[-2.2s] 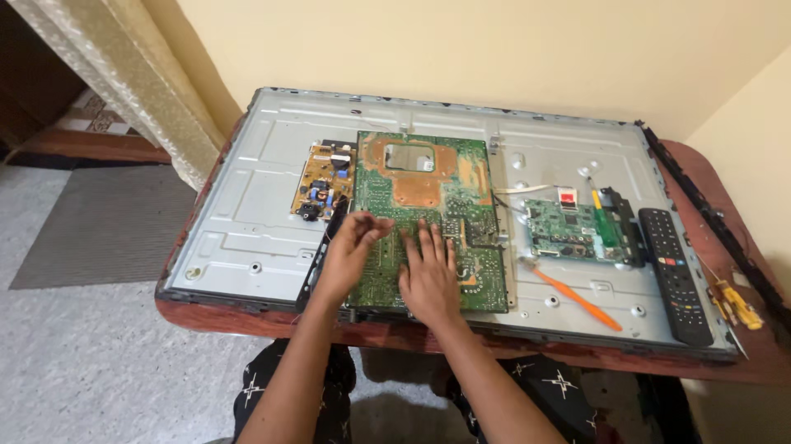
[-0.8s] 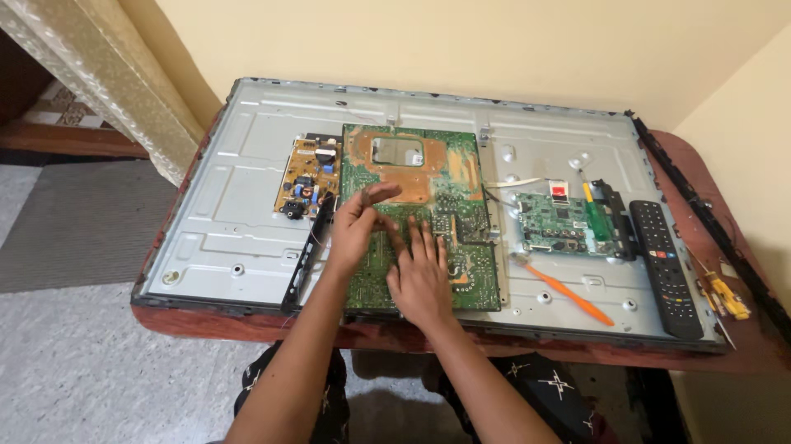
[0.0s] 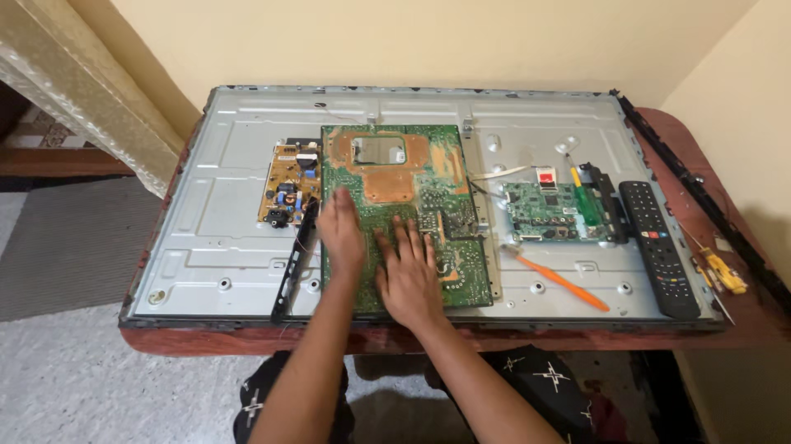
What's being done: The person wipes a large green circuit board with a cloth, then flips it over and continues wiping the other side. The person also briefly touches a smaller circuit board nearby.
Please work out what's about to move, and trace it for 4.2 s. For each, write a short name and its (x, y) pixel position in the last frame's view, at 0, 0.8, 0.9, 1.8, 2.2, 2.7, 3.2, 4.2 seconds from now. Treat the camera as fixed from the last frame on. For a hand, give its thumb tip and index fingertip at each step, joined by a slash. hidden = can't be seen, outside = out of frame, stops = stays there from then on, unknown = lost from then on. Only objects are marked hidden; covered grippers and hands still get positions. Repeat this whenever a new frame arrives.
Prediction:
orange toothbrush: (556, 279) (556, 279) (556, 279) (556, 279) (556, 279) (556, 274) (545, 235) (393, 269)
small red and black screwdriver: hidden hidden hidden hidden hidden (303, 223) (291, 191) (296, 198)
left hand: (339, 191)/(351, 218) (351, 187)/(360, 214) (352, 202)/(361, 227) (342, 219)/(354, 248) (328, 191)/(341, 215) (289, 212)/(292, 195) (295, 195)/(296, 173) (301, 195)/(295, 188)
right hand: (380, 267)/(382, 230) (382, 269)/(383, 230) (382, 267)/(383, 229) (383, 264)/(384, 227) (383, 265)/(384, 226) (552, 291)/(557, 269) (545, 258)/(534, 237) (396, 272)/(396, 282)

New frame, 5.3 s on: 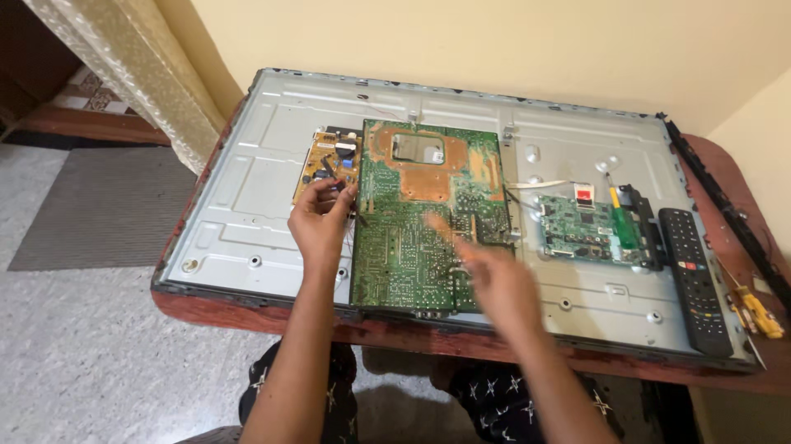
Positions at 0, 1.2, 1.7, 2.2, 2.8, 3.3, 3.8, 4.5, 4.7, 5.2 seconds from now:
orange toothbrush: (467, 250) (435, 258) (558, 271) (550, 269) (540, 267) stops
small red and black screwdriver: (342, 190) (337, 185) (370, 192) (393, 209) (405, 213) (397, 206) (419, 216) (422, 238) (422, 240) (417, 244)
left hand: (351, 190)/(340, 184) (350, 187)/(339, 182) (381, 195)/(371, 186) (402, 222)/(392, 204) (408, 218)/(405, 203) (403, 216)/(403, 201) (332, 190)/(352, 180) (368, 213)/(364, 198) (375, 218)/(359, 198) (376, 218)/(355, 195)
right hand: (469, 268)/(461, 257) (440, 268)/(429, 259) (551, 277)/(558, 261) (499, 241)/(500, 221) (413, 268)/(411, 248) (406, 242)/(410, 231) (396, 225)/(405, 212) (395, 238)/(401, 239) stops

